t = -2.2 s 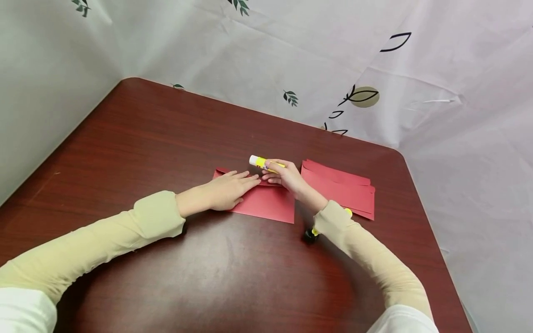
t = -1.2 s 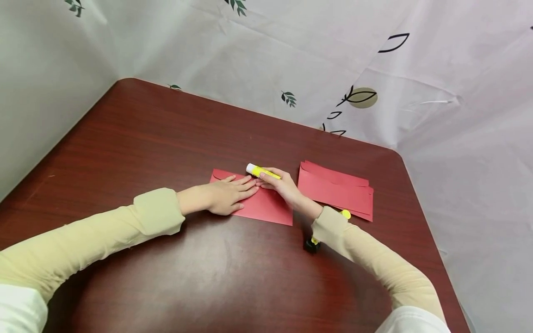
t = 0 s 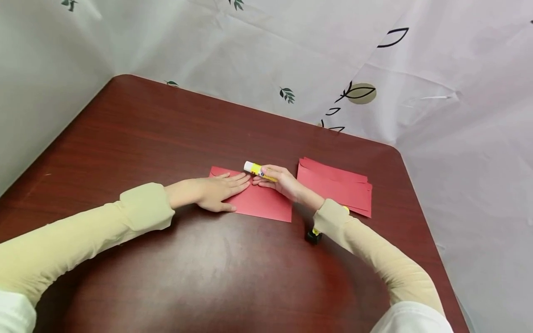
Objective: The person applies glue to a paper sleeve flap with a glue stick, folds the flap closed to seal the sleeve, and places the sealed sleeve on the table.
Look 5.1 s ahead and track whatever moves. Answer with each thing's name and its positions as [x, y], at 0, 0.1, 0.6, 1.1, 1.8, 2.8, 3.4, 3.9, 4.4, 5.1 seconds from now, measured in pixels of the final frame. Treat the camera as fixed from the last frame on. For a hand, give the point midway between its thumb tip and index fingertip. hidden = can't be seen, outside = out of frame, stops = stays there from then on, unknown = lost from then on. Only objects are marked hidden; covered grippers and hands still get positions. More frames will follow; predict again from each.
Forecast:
red paper sleeve: [251, 194] [250, 195] [250, 194] [248, 195] [248, 195] [252, 186] [301, 172] [333, 178] [334, 183] [336, 188]
yellow glue stick: [261, 171] [260, 172] [267, 174] [277, 176] [277, 174] [279, 209] [287, 234] [287, 238] [288, 236] [288, 199]
left hand: [239, 197] [233, 196] [218, 192] [210, 190] [214, 183] [217, 167] [267, 146] [300, 157] [300, 160] [292, 184]
right hand: [254, 172] [253, 172] [260, 174] [272, 175] [269, 173] [270, 211] [277, 236] [277, 240] [279, 239] [290, 196]

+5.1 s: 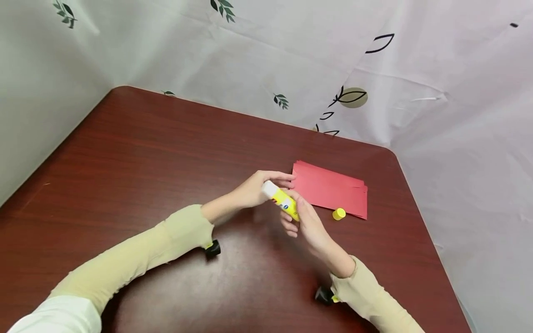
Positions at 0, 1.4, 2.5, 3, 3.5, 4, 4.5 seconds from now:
yellow glue stick: [281, 200] [253, 180] [256, 183] [248, 180] [240, 191] [240, 195] [247, 197]
yellow glue stick cap: [339, 214] [339, 214] [339, 214] [339, 214] [337, 211] [336, 207] [282, 193]
left hand: [286, 186] [249, 177] [253, 182] [247, 177] [244, 189] [243, 197] [251, 200]
right hand: [283, 197] [263, 196] [266, 203] [263, 204] [333, 203] [334, 207] [283, 194]

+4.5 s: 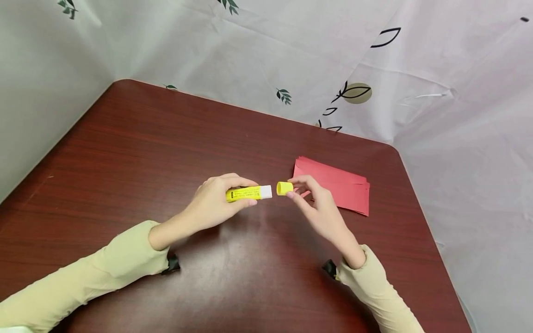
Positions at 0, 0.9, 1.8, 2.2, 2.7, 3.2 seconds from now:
yellow glue stick: [249, 193] [255, 195] [261, 197] [262, 199] [264, 195] [286, 188]
yellow glue stick cap: [285, 189] [281, 194] [282, 199] [282, 199] [284, 194] [296, 177]
left hand: [253, 195] [259, 197] [264, 201] [265, 202] [268, 198] [265, 190]
right hand: [285, 190] [280, 197] [280, 204] [280, 204] [282, 198] [288, 178]

